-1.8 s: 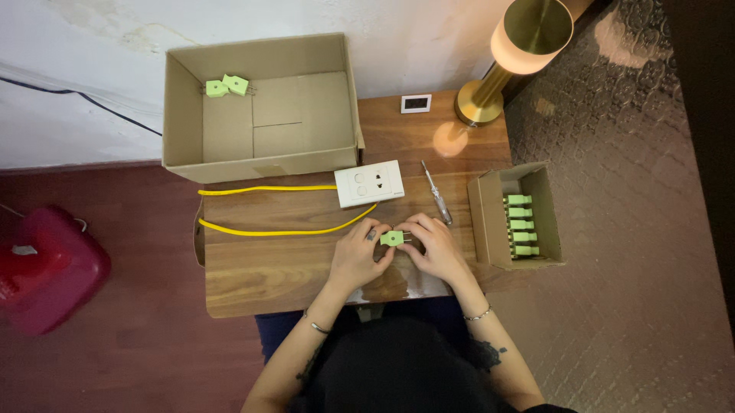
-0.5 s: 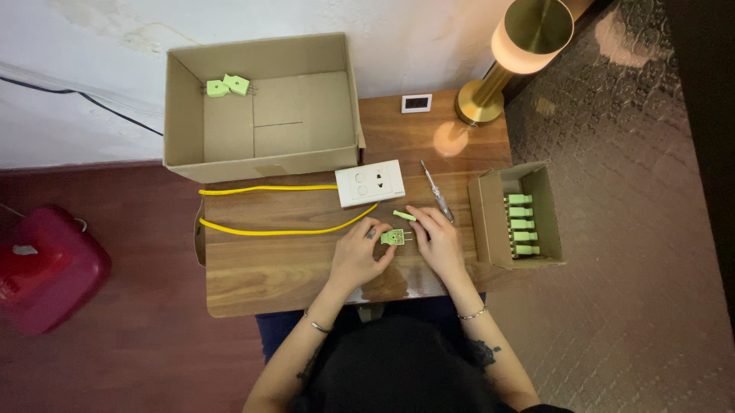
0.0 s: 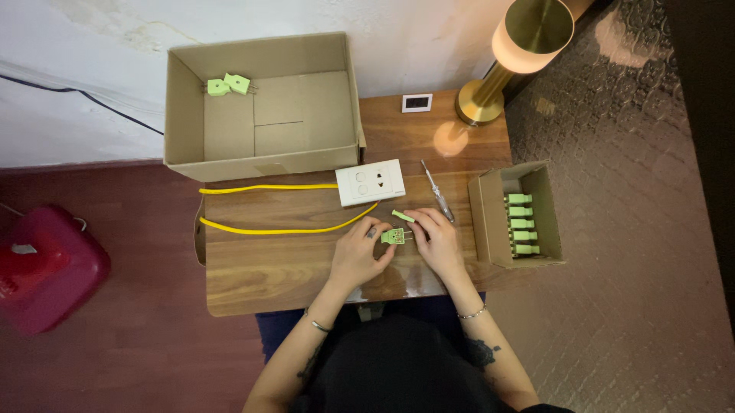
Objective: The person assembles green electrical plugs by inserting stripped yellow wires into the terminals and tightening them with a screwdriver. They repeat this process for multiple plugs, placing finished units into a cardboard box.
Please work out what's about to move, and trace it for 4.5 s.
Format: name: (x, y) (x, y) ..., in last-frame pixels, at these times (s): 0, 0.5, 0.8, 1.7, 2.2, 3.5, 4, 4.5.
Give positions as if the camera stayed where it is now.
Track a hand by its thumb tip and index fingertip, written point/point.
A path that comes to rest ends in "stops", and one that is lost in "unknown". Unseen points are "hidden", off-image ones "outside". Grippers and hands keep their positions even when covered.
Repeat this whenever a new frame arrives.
right hand: (409, 223)/(404, 215) (414, 222)/(410, 217) (413, 222)/(410, 218) (411, 233)/(410, 231) (412, 233)/(411, 233) (413, 236)/(412, 231) (409, 246)/(410, 240) (411, 241)/(410, 238)

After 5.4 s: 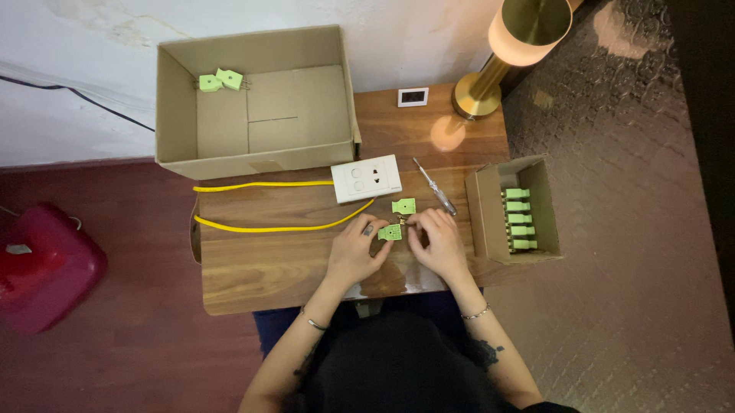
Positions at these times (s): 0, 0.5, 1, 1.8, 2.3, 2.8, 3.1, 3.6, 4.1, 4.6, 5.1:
left hand: (389, 245)/(388, 227) (362, 220)/(366, 209) (370, 224)/(367, 222) (378, 237)/(378, 237) stops
right hand: (410, 231)/(409, 226) (398, 241)/(400, 224) (398, 242)/(399, 225) (398, 242)/(400, 226) (398, 242)/(400, 226) (398, 241)/(399, 226) (398, 242)/(399, 226) (398, 241)/(399, 225) (412, 227)/(411, 224) (408, 235)/(406, 233) (407, 237)/(404, 238)

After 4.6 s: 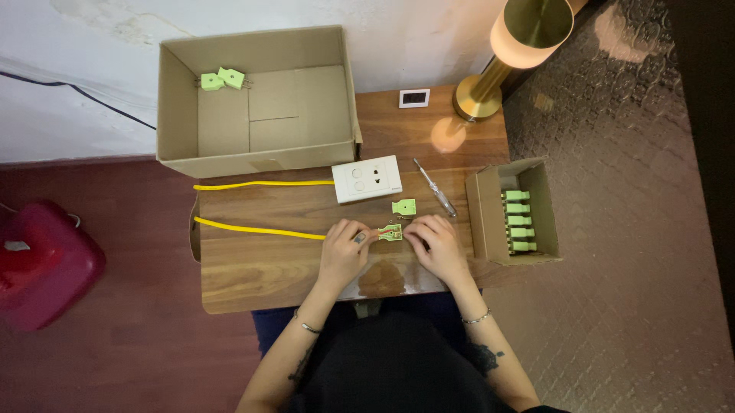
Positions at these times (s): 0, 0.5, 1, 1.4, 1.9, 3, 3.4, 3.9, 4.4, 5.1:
right hand: (407, 236)/(406, 233) (407, 238)/(404, 238) (403, 239)/(401, 235) (413, 223)/(411, 219) (411, 225)/(411, 223) (399, 235)/(400, 231) stops

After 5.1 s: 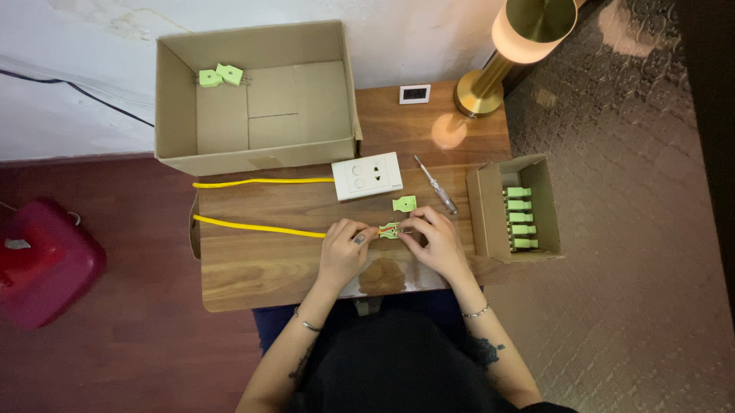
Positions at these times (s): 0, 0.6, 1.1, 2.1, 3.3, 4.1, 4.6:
green plug cover: (404, 203) (404, 203) (403, 204) (409, 206) (393, 230) stops
right hand: (402, 236)/(401, 227) (402, 231)/(401, 227) (411, 214)/(403, 204) (417, 206)/(415, 195) (398, 240)/(395, 221) (396, 240)/(395, 224) (395, 241)/(395, 230)

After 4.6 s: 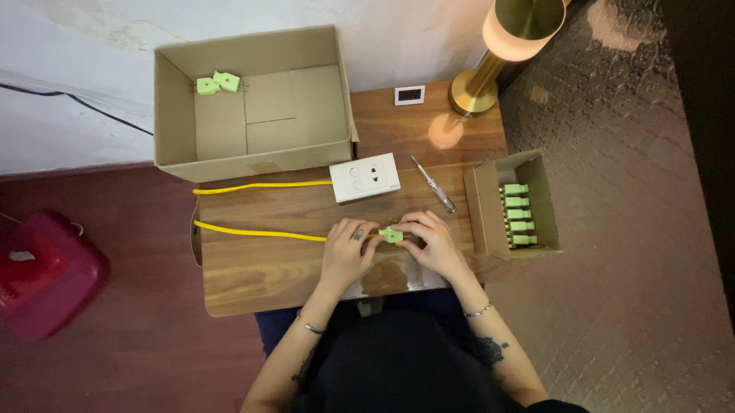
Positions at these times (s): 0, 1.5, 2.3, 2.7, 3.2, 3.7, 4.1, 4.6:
left hand: (381, 237)/(378, 227) (393, 241)/(392, 231) (395, 239)/(396, 232) (391, 236)/(393, 237) (388, 241)/(389, 244) (380, 230)/(388, 227) (379, 225)/(383, 224) (376, 226)/(377, 221)

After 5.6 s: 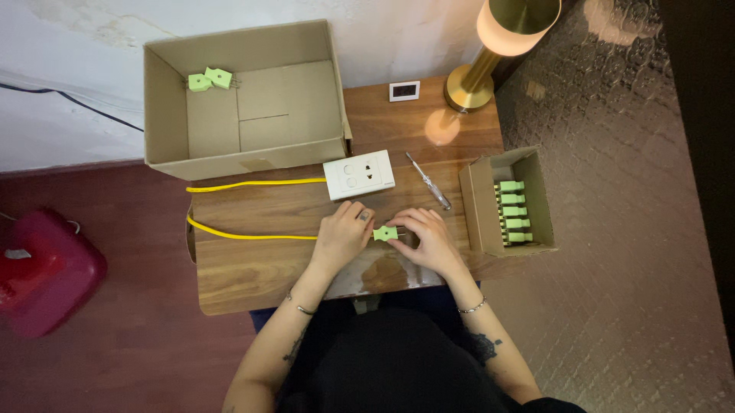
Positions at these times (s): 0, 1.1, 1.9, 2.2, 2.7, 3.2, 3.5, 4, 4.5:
green plug body: (386, 233) (392, 233) (390, 233) (390, 234) (391, 235) (387, 215) (383, 207) (385, 207) (388, 211)
left hand: (372, 223)/(370, 219) (384, 240)/(383, 234) (381, 247)/(382, 237) (377, 243)/(383, 238) (380, 245)/(385, 237) (383, 226)/(382, 214) (381, 216)/(379, 206) (383, 218)/(381, 208) (387, 221)/(385, 210)
right hand: (388, 242)/(388, 227) (390, 241)/(389, 226) (389, 242)/(388, 227) (390, 246)/(389, 229) (390, 245)/(391, 227) (405, 224)/(407, 206) (394, 224)/(393, 216) (393, 223)/(392, 219) (397, 217)/(397, 216)

